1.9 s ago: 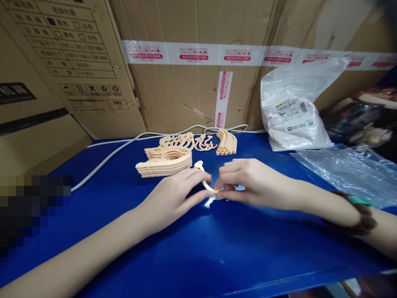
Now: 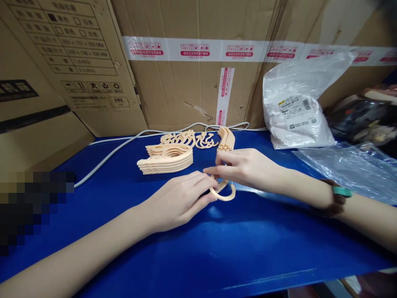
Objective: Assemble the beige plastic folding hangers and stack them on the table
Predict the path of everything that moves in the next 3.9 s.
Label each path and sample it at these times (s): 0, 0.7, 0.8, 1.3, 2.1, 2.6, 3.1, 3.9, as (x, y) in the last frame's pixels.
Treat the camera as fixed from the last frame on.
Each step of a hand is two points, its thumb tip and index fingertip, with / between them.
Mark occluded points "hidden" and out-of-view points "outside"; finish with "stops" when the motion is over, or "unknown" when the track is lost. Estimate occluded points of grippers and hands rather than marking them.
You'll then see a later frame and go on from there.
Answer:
beige plastic hanger hook: (220, 185) (225, 155) (219, 149) (219, 157) (225, 159) (223, 162) (221, 159) (222, 154)
curved beige hanger arm: (228, 195) (217, 183) (217, 186) (210, 196) (204, 192) (201, 191) (200, 188) (200, 179)
left hand: (214, 198)/(219, 194) (205, 190)/(220, 163) (200, 188)/(215, 157) (214, 204)/(223, 187) (212, 197)/(210, 191) (209, 194)/(203, 191) (203, 192)/(202, 192) (207, 184)/(207, 175)
right hand: (218, 176)/(207, 172) (227, 160)/(224, 163) (227, 158)/(223, 161) (226, 153)/(219, 155) (222, 159)/(218, 167) (223, 156)/(214, 165) (223, 157)/(218, 166) (223, 161)/(217, 160)

